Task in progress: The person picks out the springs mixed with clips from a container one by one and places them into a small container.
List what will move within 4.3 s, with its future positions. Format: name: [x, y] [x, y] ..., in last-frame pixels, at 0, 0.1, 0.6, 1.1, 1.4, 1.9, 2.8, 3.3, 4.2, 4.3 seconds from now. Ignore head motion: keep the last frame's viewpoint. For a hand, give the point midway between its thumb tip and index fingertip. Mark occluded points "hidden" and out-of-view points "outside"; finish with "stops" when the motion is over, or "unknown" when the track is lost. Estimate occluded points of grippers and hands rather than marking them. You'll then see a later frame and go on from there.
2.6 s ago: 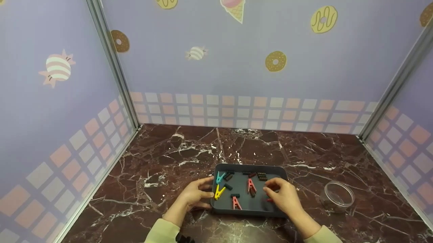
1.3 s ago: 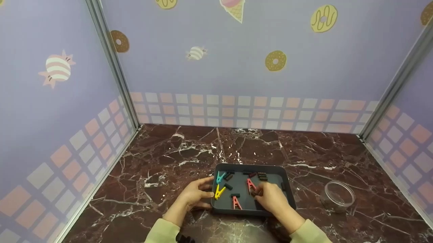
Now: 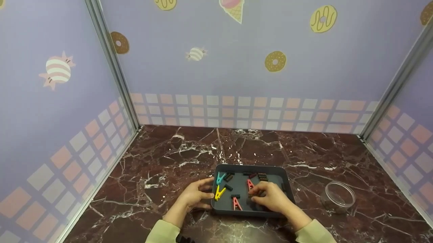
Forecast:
brown coil spring: [251, 195] [251, 195] [256, 194] [270, 192] [283, 188] [310, 182] [334, 187] hidden hidden hidden
right hand: [248, 193] [247, 193] [251, 192] [266, 190] [280, 186] [306, 181] [330, 186] [328, 188] [329, 183] [328, 182]

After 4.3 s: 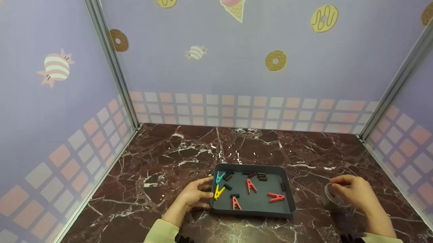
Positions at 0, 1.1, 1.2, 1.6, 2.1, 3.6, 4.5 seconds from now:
right hand: [328, 181] [294, 181] [291, 182] [279, 184] [259, 182] [232, 193] [231, 190]

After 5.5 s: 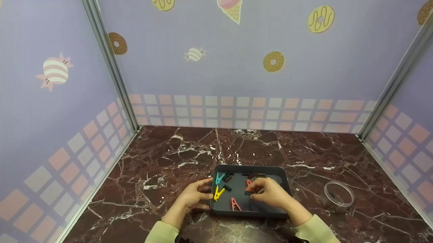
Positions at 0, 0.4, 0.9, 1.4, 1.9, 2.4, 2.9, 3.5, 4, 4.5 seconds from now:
dark green coil spring: [248, 193] [259, 191] [280, 186] [309, 184] [331, 187] [333, 192] hidden hidden hidden hidden
right hand: [246, 191] [256, 188] [278, 184] [306, 181] [327, 186] [331, 189] [329, 188] [328, 181] [315, 174] [293, 174]

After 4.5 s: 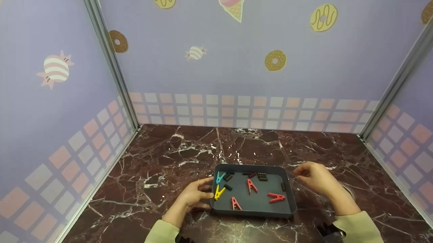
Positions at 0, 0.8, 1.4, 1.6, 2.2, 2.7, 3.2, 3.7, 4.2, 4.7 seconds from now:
dark brown coil spring: [283, 187] hidden hidden hidden [270, 186] [266, 188] [264, 186] [264, 185] [269, 184] [283, 181]
right hand: [294, 173] [280, 183] [277, 182] [276, 182] [267, 185] [264, 186] [261, 183] [261, 183] [266, 181] [279, 178]

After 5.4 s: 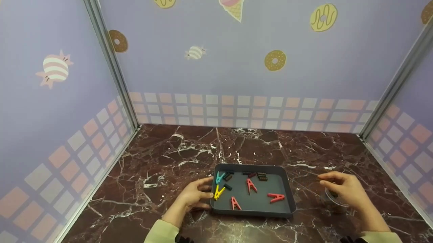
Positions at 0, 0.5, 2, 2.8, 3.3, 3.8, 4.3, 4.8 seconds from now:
dark brown coil spring: [321, 180] [336, 186] [334, 190] hidden hidden hidden hidden hidden
right hand: [316, 176] [331, 183] [329, 187] [312, 177] [295, 175] [271, 175] [251, 173] [235, 175]

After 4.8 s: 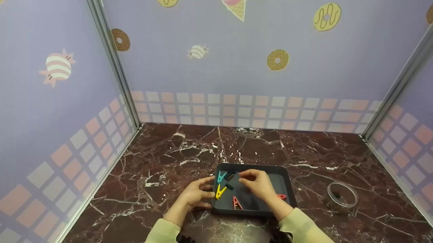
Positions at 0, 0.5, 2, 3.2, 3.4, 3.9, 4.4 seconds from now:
dark green coil spring: [229, 186] [229, 186] [229, 183] [251, 180] [257, 180] [276, 178] [296, 178]
right hand: [237, 174] [226, 179] [226, 181] [249, 178] [254, 177] [273, 175] [294, 175]

